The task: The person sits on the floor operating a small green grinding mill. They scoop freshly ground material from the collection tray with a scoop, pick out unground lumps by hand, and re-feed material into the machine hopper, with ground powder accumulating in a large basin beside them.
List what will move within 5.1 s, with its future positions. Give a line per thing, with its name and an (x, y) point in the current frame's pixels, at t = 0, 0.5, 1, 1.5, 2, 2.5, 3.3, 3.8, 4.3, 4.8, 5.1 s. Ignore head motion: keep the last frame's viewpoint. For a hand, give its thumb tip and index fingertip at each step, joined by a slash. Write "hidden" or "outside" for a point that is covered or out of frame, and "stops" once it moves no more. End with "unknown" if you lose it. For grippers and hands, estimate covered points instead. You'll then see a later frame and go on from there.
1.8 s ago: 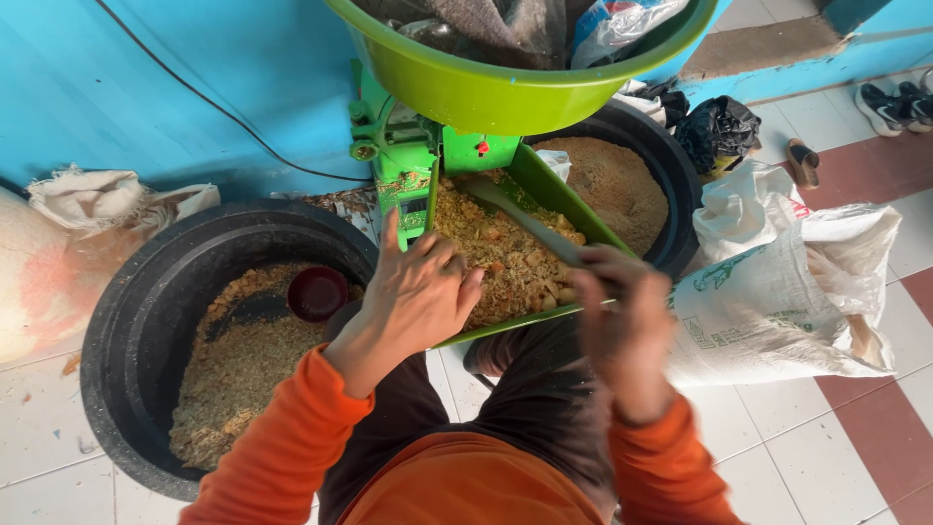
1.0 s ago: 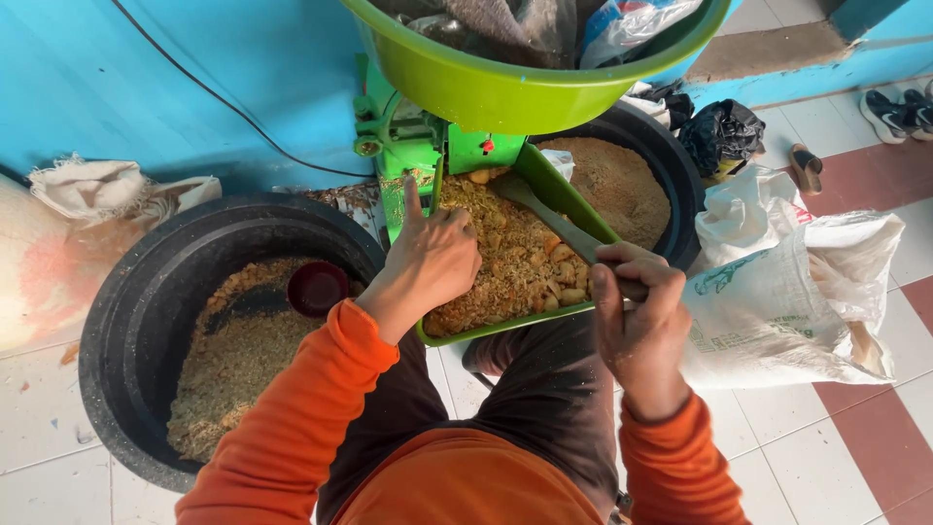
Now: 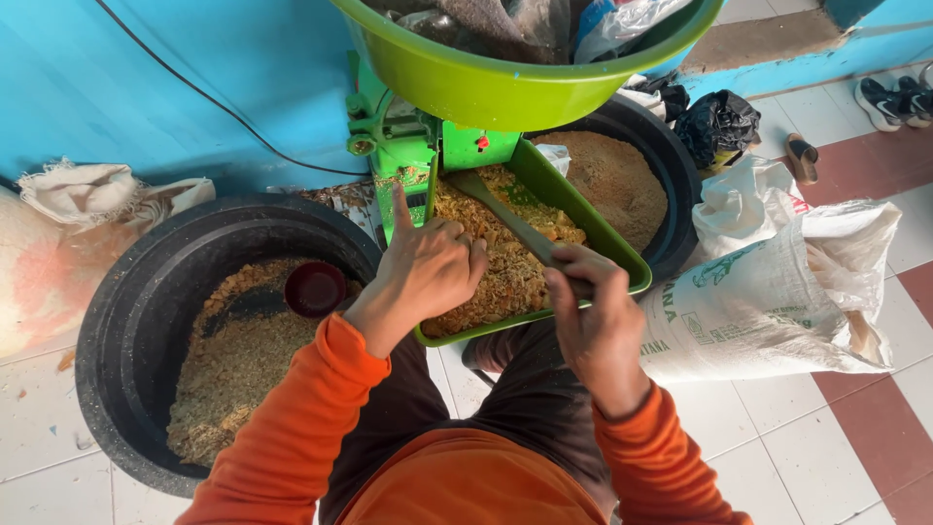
long wooden spatula: (520, 229) (568, 236) (529, 223) (584, 247) (549, 224) (537, 229) (512, 233) (585, 240) (536, 224) (525, 241) (511, 228)
left hand: (482, 239)/(457, 259) (492, 238)/(480, 206) (479, 234)/(451, 244) (494, 227)/(467, 233) (492, 222)/(458, 231) (484, 231)/(440, 266) (473, 262)/(439, 249) (478, 264)/(454, 261) (477, 266)/(457, 270) stops
right hand: (558, 280)/(587, 278) (602, 268)/(630, 271) (562, 269)/(584, 266) (653, 283)/(684, 288) (594, 270)/(614, 266) (572, 265)/(595, 264) (537, 287)/(558, 281) (637, 286)/(663, 283) (564, 268)/(580, 267) (572, 297)/(592, 289) (540, 278)/(558, 270)

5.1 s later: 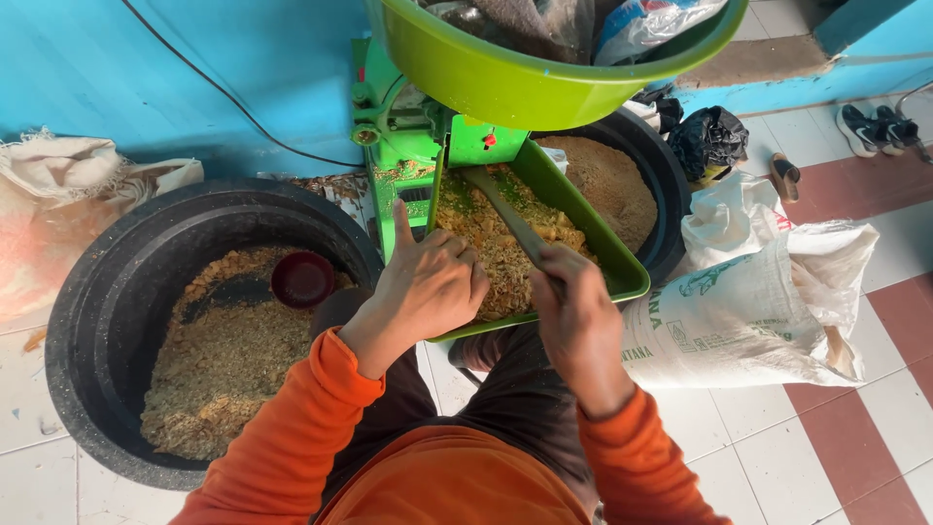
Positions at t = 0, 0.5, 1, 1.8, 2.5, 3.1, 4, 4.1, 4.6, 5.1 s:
long wooden spatula: (518, 227) (591, 240) (595, 241) (548, 224) (527, 244) (520, 231) (545, 274) (522, 252) (512, 237) (505, 226)
left hand: (478, 265)/(460, 269) (506, 286)/(511, 257) (492, 235)/(465, 246) (481, 239)/(445, 259) (478, 242)/(441, 277) (473, 248)/(441, 274) (475, 323)/(456, 291) (477, 320)/(458, 296) (482, 284)/(465, 263) (477, 268)/(458, 263)
right hand: (543, 279)/(562, 272) (640, 273)/(667, 273) (646, 275)/(672, 271) (580, 268)/(598, 263) (568, 296)/(590, 297) (548, 286)/(570, 280) (598, 337)/(627, 324) (551, 313)/(573, 306) (539, 299)/(556, 295) (529, 289)/(541, 283)

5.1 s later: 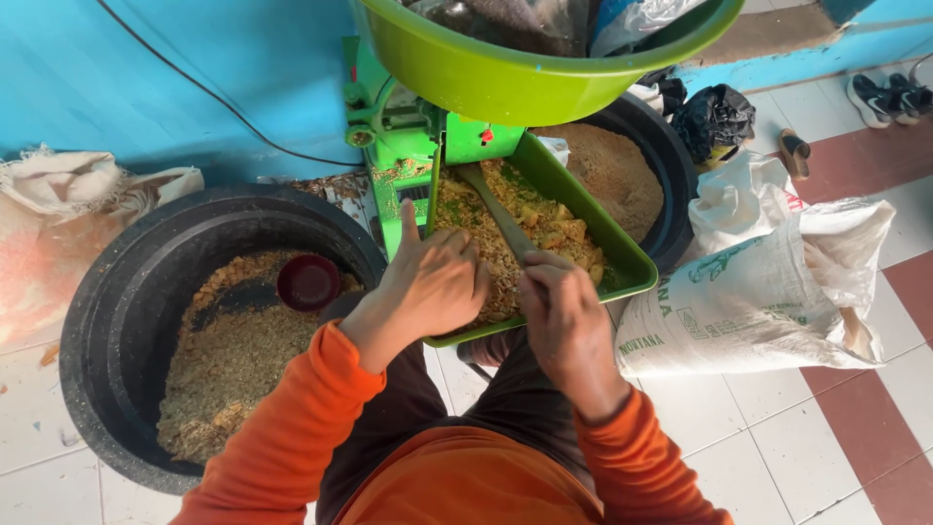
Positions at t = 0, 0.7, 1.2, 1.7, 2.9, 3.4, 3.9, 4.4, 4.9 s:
long wooden spatula: (506, 225) (531, 216) (514, 226) (595, 245) (518, 220) (543, 227) (566, 174) (605, 215) (525, 251)
left hand: (480, 267)/(460, 262) (478, 249)/(450, 263) (479, 271)/(482, 255) (494, 264)/(484, 246) (482, 260)/(457, 273) (494, 278)/(481, 283) (496, 251)/(488, 255) (501, 272)/(500, 275) (492, 263)/(457, 283)
right hand: (534, 287)/(545, 281) (562, 268)/(576, 264) (545, 292)/(557, 286) (669, 302)/(687, 297) (541, 267)/(553, 265) (580, 273)/(594, 264) (582, 192)/(593, 182) (679, 208)/(691, 200) (576, 292)/(594, 287)

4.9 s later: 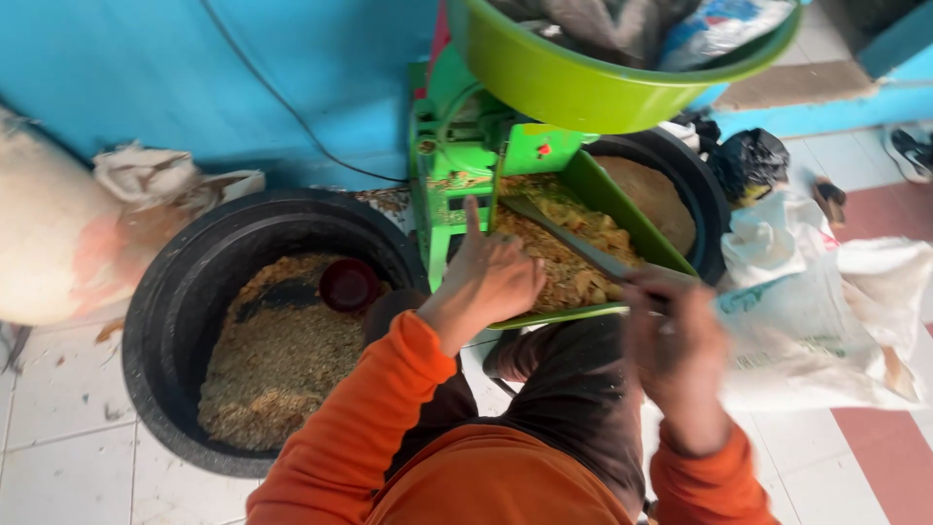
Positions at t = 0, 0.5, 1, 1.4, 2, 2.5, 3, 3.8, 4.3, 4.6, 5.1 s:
long wooden spatula: (582, 246) (587, 227) (658, 250) (621, 237) (580, 220) (604, 245) (563, 226) (585, 223) (594, 253) (569, 241) (586, 222)
left hand: (541, 264)/(505, 283) (533, 272)/(497, 285) (537, 239)/(505, 250) (508, 246)/(499, 253) (524, 245)/(494, 259) (533, 249)/(500, 268) (533, 257)/(500, 273) (534, 255)/(496, 272) (537, 268)/(502, 287) (536, 267)/(505, 284) (535, 280)/(500, 283)
right hand: (627, 286)/(645, 281) (610, 264)/(626, 257) (717, 291)/(737, 278) (653, 272)/(673, 269) (591, 268)/(602, 257) (651, 290)/(675, 288) (572, 272)/(584, 264) (603, 267)/(617, 260) (636, 301)/(659, 289) (602, 285)/(621, 282) (613, 266)/(627, 256)

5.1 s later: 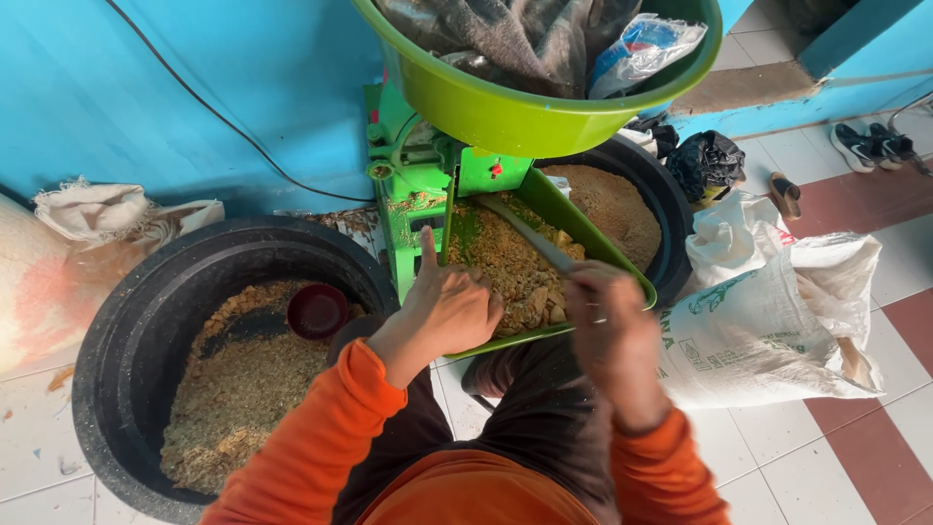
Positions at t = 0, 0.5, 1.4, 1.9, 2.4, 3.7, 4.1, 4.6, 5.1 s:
long wooden spatula: (539, 242) (648, 270) (577, 248) (575, 247) (571, 241) (567, 257) (567, 243) (572, 255) (548, 274)
left hand: (497, 301)/(463, 305) (501, 262)/(512, 252) (483, 275)/(479, 280) (491, 250)/(482, 237) (495, 249)/(495, 227) (482, 259)/(462, 257) (488, 259)/(467, 261) (490, 262)/(464, 261) (486, 273)/(458, 270)
right hand: (569, 284)/(581, 274) (736, 316)/(765, 319) (619, 287)/(642, 287) (613, 283)/(627, 284) (613, 286)/(630, 283) (607, 308)/(623, 306) (603, 297)/(614, 290) (608, 299)/(624, 293) (580, 310)/(598, 301)

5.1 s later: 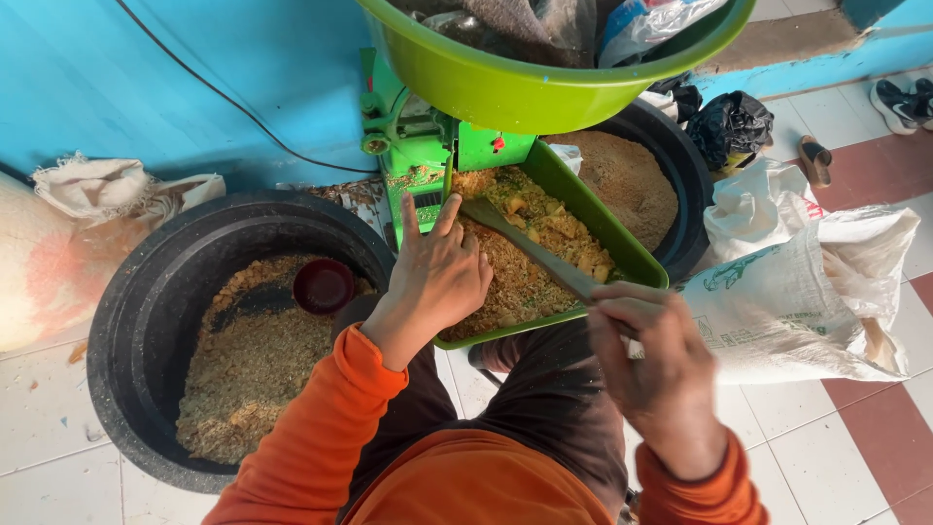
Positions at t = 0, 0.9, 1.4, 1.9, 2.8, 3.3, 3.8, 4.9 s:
long wooden spatula: (550, 262) (522, 229) (578, 245) (543, 217) (589, 239) (540, 239) (663, 276) (535, 216)
left hand: (487, 255)/(459, 251) (467, 268)/(444, 282) (485, 264)/(454, 273) (483, 266)/(452, 277) stops
right hand: (584, 301)/(602, 293) (538, 279)/(546, 271) (614, 290)/(628, 289) (565, 260)/(576, 253) (635, 280)/(651, 279) (584, 289)/(597, 282) (756, 329)/(785, 316) (558, 260)/(565, 251)

